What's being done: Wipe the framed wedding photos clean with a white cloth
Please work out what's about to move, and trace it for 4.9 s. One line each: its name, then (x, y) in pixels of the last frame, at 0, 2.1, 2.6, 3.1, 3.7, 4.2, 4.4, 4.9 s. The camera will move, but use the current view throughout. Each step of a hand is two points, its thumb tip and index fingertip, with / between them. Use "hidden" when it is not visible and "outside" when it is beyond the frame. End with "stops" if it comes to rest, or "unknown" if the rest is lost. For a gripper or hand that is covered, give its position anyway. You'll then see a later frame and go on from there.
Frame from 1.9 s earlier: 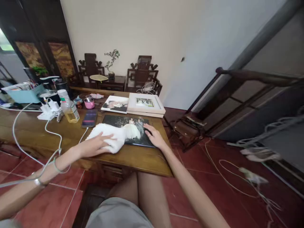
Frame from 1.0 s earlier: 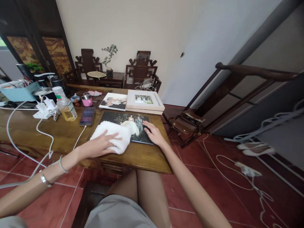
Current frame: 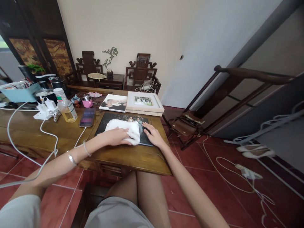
white cloth: (124, 131) (137, 119) (133, 124) (127, 128) (127, 136) (121, 116) (121, 123) (114, 125)
left hand: (131, 145)/(134, 143) (148, 123)/(146, 126) unknown

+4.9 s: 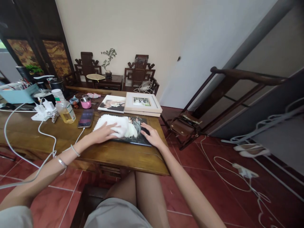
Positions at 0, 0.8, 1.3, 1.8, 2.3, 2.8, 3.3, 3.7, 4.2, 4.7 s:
white cloth: (112, 126) (104, 132) (93, 129) (86, 128) (88, 127) (123, 133) (111, 133) (106, 128) (105, 128) (104, 126)
dark wedding photo panel with white back and stand: (124, 129) (124, 129) (126, 130) (131, 134) (137, 108) (148, 120) (136, 130) (131, 131) (129, 132) (127, 131)
left hand: (117, 137)/(120, 137) (104, 145)/(107, 149) (101, 140)/(97, 142) (91, 139)/(91, 137) (96, 138)/(95, 135) (137, 155)/(135, 147) (119, 152)/(123, 143) (112, 144)/(113, 139) (112, 145)/(111, 139) (110, 139)/(110, 135)
right hand: (141, 131)/(138, 126) (117, 147)/(118, 129) (119, 141)/(115, 133) (132, 141)/(123, 136) (148, 117)/(148, 111) (158, 130)/(156, 131) (141, 138)/(146, 137) (140, 143)/(142, 147) (150, 138)/(152, 138) (148, 132)/(151, 132)

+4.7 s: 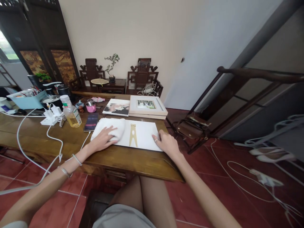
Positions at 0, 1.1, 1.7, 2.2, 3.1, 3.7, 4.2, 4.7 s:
white cloth: (109, 129) (114, 124) (112, 137) (116, 121) (116, 124) (112, 135) (115, 122) (112, 139)
left hand: (116, 142)/(115, 138) (121, 133)/(124, 132) (118, 151)/(121, 153) (125, 130)/(126, 129) (125, 135)/(126, 133) (120, 149)/(123, 149) (125, 130)/(125, 129) (120, 154)/(123, 154)
right hand: (154, 135)/(158, 135) (146, 133)/(146, 128) stops

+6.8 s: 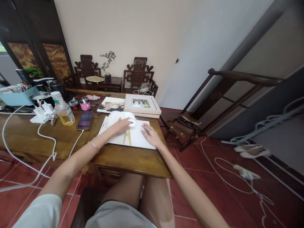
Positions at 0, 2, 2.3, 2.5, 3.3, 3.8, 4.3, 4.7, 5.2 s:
white cloth: (122, 119) hidden (131, 123) (141, 121) (126, 133) (128, 132) (127, 121) (127, 137) (121, 118)

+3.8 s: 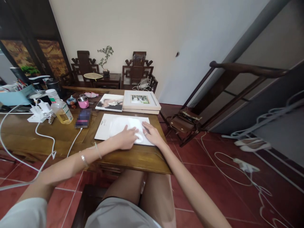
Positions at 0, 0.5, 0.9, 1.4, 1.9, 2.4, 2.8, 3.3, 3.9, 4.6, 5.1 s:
white cloth: (126, 129) (126, 118) (126, 135) (120, 115) (106, 135) (110, 115) (104, 138) (109, 115) (107, 129) (106, 135) (112, 116)
left hand: (132, 141)/(137, 140) (132, 127)/(136, 128) (129, 143)/(136, 145) (128, 119)/(128, 120) (106, 145)/(112, 148) (115, 124)/(117, 123) (105, 149)/(109, 151) (115, 123)/(116, 122) (110, 139)/(113, 139) (109, 147)/(112, 148) (123, 122)/(124, 120)

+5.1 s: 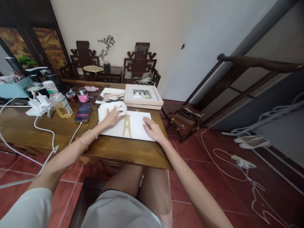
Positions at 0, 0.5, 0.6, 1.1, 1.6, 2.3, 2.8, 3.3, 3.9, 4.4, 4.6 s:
white cloth: (113, 110) (116, 129) (119, 126) (128, 118) (130, 118) (132, 127) (140, 113) (128, 126) (129, 113) (130, 126) (130, 112)
left hand: (123, 117)/(125, 115) (121, 141)/(126, 142) (123, 133)/(127, 134) (134, 128)/(138, 128) (138, 129)/(141, 128) (139, 138)/(137, 138) (151, 118)/(148, 119) (133, 135)/(136, 138) (136, 121)/(139, 120) (137, 137)/(140, 137) (136, 122)/(140, 122)

